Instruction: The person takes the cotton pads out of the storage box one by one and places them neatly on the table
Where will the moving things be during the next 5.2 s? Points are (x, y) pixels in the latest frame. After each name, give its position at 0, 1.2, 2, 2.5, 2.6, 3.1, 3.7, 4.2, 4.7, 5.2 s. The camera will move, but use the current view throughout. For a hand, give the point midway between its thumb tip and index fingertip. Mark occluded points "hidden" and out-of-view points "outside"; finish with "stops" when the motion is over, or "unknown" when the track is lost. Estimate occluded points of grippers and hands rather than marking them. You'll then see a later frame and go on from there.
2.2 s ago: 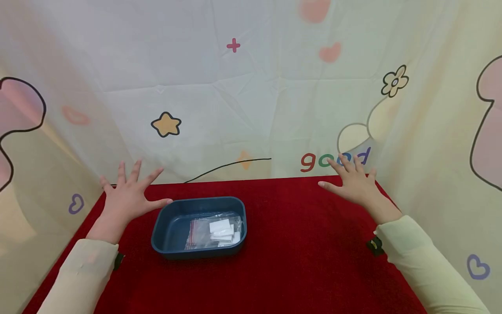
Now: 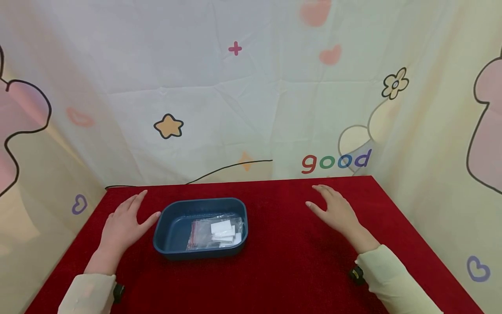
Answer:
left hand: (161, 201) (165, 207) (168, 209) (169, 210) stops

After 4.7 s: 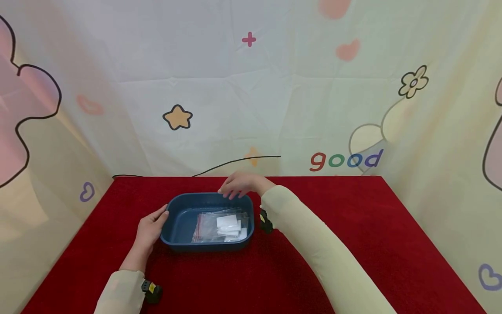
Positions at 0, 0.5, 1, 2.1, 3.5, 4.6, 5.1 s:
clear zip bag with white cotton pad: (220, 223) (220, 223) (220, 223) (220, 223) (216, 228) (213, 219) (213, 211)
right hand: (225, 191) (219, 195) (215, 202) (221, 204) (222, 213) (218, 205) (219, 197)

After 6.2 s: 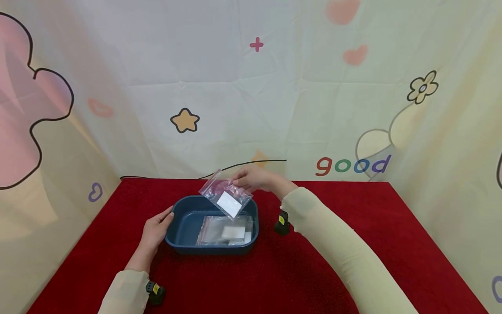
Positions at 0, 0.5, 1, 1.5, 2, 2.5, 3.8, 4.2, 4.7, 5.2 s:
clear zip bag with white cotton pad: (226, 194) (236, 190) (247, 192) (259, 198) (271, 206) (276, 213) (279, 226) stops
right hand: (236, 183) (246, 179) (257, 182) (269, 190) (279, 198) (283, 207) (287, 219) (288, 220) (291, 222) (293, 222)

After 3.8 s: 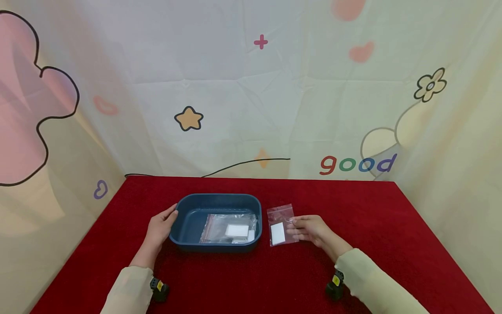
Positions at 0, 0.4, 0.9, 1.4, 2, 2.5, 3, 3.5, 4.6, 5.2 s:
right hand: (291, 218) (291, 219) (294, 221) (297, 221) (297, 218) (300, 214) (300, 203) (291, 193) (264, 183) (250, 182)

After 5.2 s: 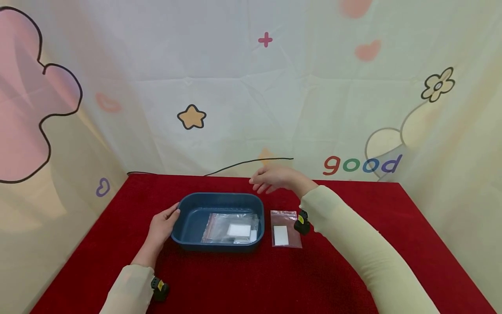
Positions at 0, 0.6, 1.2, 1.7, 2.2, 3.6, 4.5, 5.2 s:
right hand: (253, 182) (240, 188) (231, 194) (228, 203) (229, 205) (232, 213) (234, 215) (232, 207)

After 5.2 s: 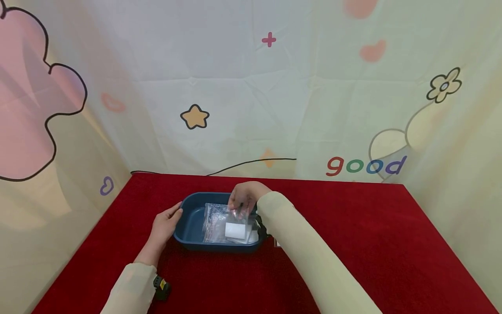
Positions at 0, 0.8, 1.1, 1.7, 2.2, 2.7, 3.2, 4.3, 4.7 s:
clear zip bag with white cotton pad: (229, 222) (232, 208) (234, 202) (238, 199) (245, 195) (259, 192) (277, 192) (300, 214) (306, 219)
right hand: (234, 207) (238, 195) (241, 191) (247, 189) (253, 186) (267, 183) (285, 186) (304, 207) (309, 213)

